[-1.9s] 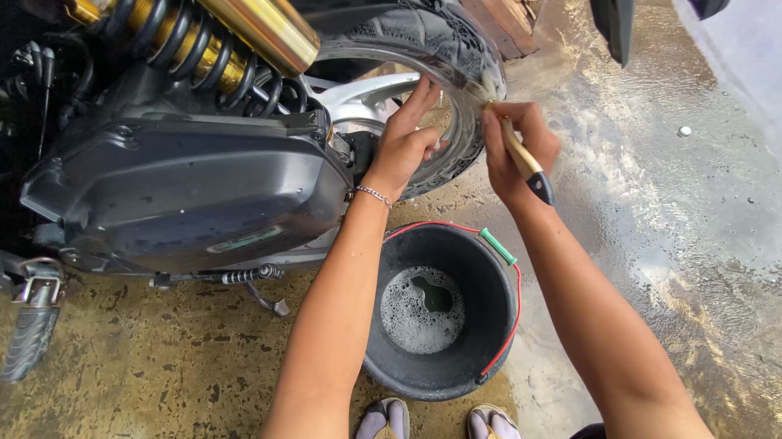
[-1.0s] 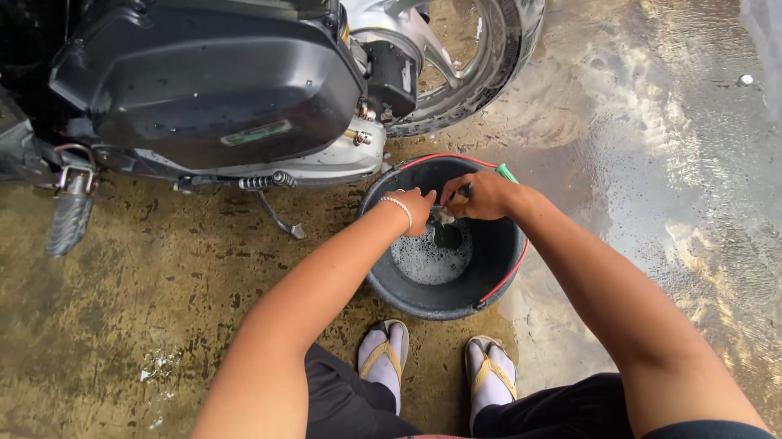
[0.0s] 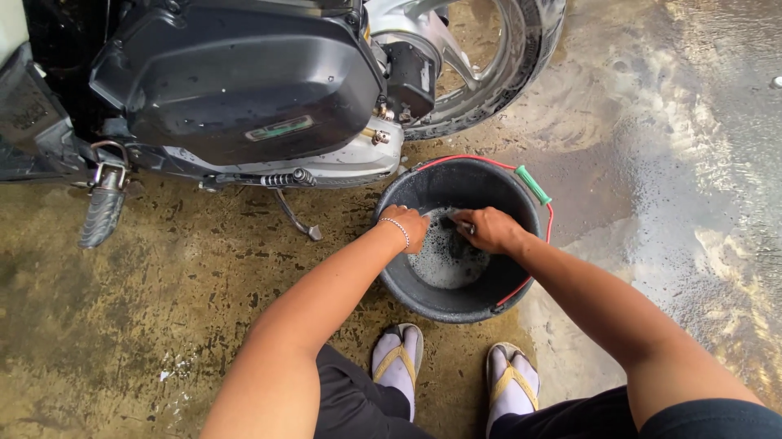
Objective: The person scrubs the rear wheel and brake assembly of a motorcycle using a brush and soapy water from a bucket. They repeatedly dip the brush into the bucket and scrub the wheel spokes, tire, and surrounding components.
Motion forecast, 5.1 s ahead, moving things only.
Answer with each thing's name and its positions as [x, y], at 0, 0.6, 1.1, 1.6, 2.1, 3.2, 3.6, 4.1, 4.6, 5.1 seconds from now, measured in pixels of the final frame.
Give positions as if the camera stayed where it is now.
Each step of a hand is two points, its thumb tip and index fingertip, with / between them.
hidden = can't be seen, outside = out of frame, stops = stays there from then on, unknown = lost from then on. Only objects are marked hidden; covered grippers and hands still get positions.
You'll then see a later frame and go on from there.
wooden paintbrush with black tip: [463, 228] [497, 104] [438, 46] [435, 75] [420, 76] [417, 55] [404, 49] [396, 32] [420, 64] [407, 91]
left hand: [415, 235]/[423, 219] [418, 217]/[424, 194] [403, 201]/[398, 170] [398, 177]/[374, 132] [377, 159]/[367, 134] [387, 158]/[364, 130] stops
right hand: [458, 230]/[457, 223] [483, 106]/[474, 111] [426, 41]/[425, 40] [417, 73]/[420, 74] [400, 69]/[404, 74] [397, 56]/[397, 39] [381, 43]/[381, 36] [381, 28]/[384, 13] [396, 61]/[399, 61] [389, 92]/[386, 87]

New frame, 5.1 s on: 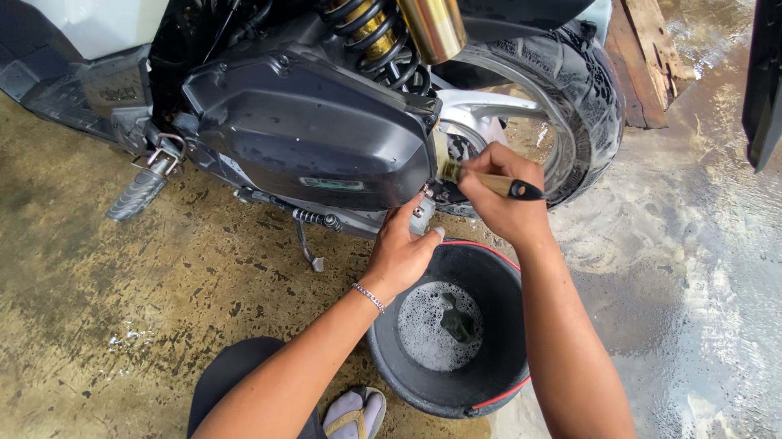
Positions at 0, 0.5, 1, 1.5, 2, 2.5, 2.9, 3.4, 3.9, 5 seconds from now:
wooden paintbrush with black tip: [485, 180] [484, 195] [482, 196] [483, 199] [483, 194] [476, 193] [479, 188] [478, 192] [476, 201] [478, 200]
left hand: [442, 233]/[422, 197] [439, 229]/[420, 198] [439, 234]/[421, 201] [438, 233]/[422, 198] [438, 233]/[421, 200] [436, 233]/[418, 198] [435, 234]/[425, 206] [433, 236]/[430, 220] [431, 237]/[429, 225] [434, 240]/[435, 231]
right hand: [467, 175]/[466, 169] [464, 195]/[460, 167] [461, 204]/[470, 198] [457, 202]/[460, 191] [459, 197]/[462, 189] [450, 196]/[451, 183] [455, 189]/[457, 179] [456, 194]/[456, 184] [447, 205]/[447, 194] [454, 204]/[445, 198]

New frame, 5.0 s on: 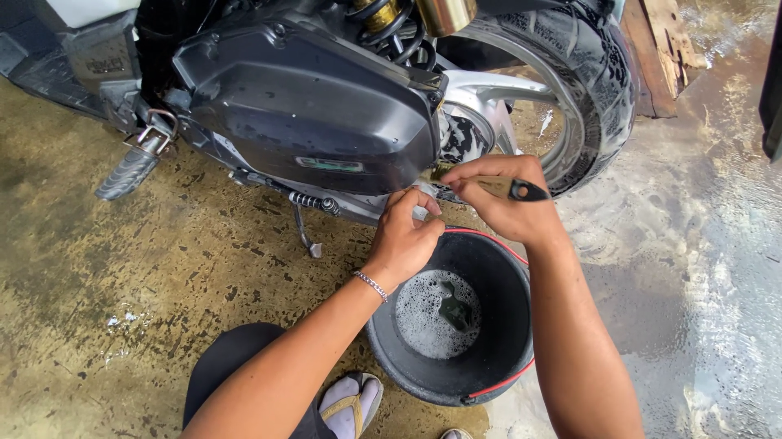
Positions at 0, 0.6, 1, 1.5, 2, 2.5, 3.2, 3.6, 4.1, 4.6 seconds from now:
wooden paintbrush with black tip: [484, 184] [490, 186] [485, 189] [489, 189] [503, 185] [490, 190] [501, 184] [494, 185] [498, 185] [520, 176]
right hand: [458, 187]/[449, 182] [474, 187]/[462, 184] [464, 190]/[450, 185] [470, 191]/[474, 185] [484, 192]/[486, 181] [472, 192]/[472, 185] [475, 179]/[474, 173] [471, 187]/[474, 181] [478, 184]/[475, 179] [506, 177]/[506, 175]

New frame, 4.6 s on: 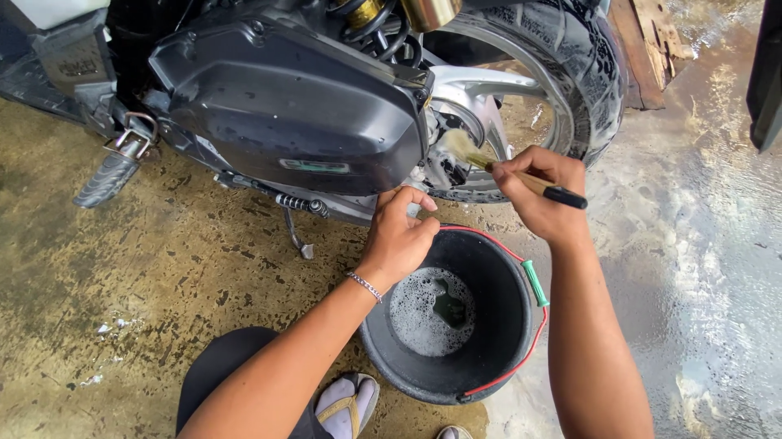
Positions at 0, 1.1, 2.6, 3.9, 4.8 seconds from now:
wooden paintbrush with black tip: [513, 173] [519, 146] [545, 163] [477, 209] [478, 197]
right hand: [499, 174]/[500, 172] [507, 138]/[505, 145] [541, 148]/[540, 154] [469, 216]/[464, 210] [465, 199]/[460, 193]

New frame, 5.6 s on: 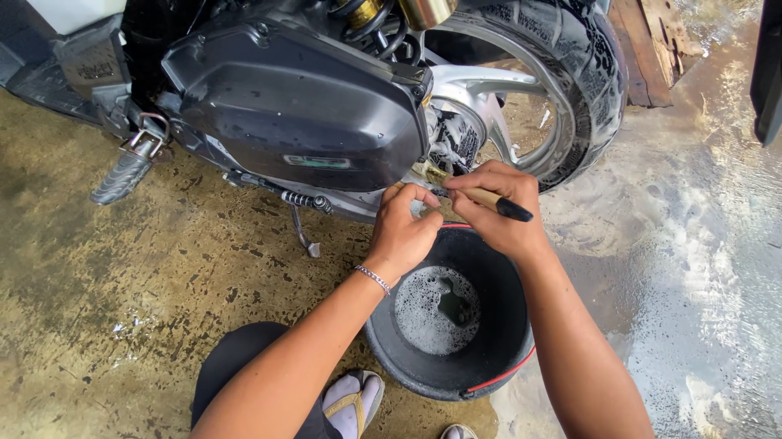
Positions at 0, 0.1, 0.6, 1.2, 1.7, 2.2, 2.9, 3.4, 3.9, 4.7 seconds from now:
wooden paintbrush with black tip: [472, 191] [471, 190] [482, 185] [497, 194] [488, 194] [526, 178] [541, 164] [538, 180] [521, 165] [484, 149]
right hand: [454, 194]/[452, 185] [447, 187]/[443, 181] [461, 185]/[455, 180] [486, 197]/[484, 190] [472, 201]/[471, 196] [508, 174]/[504, 172] [526, 165]/[519, 154] [517, 186]/[514, 169] [501, 170]/[500, 155] [469, 146]/[465, 134]

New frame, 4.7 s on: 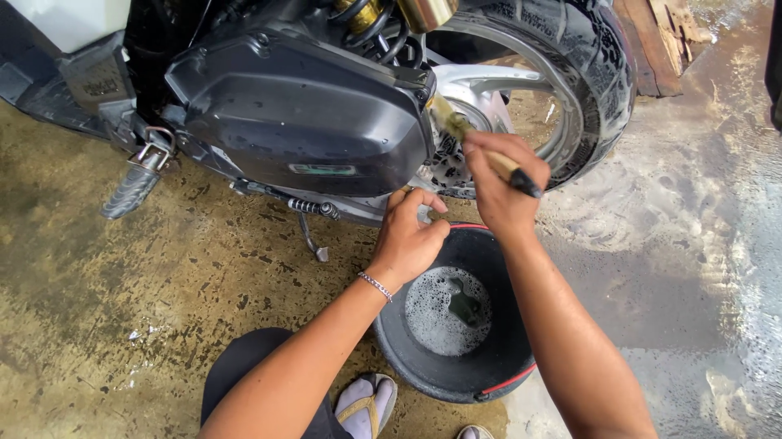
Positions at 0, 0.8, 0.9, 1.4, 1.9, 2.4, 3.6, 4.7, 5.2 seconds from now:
wooden paintbrush with black tip: [486, 150] [510, 140] [491, 147] [509, 144] [498, 164] [495, 156] stops
right hand: [472, 147]/[467, 136] [491, 139]/[490, 131] [468, 146]/[470, 137] [492, 148]/[491, 135] [475, 164]/[474, 152] [465, 154]/[466, 144] [489, 148]/[482, 139] [476, 151]/[473, 138] [483, 152]/[474, 143]

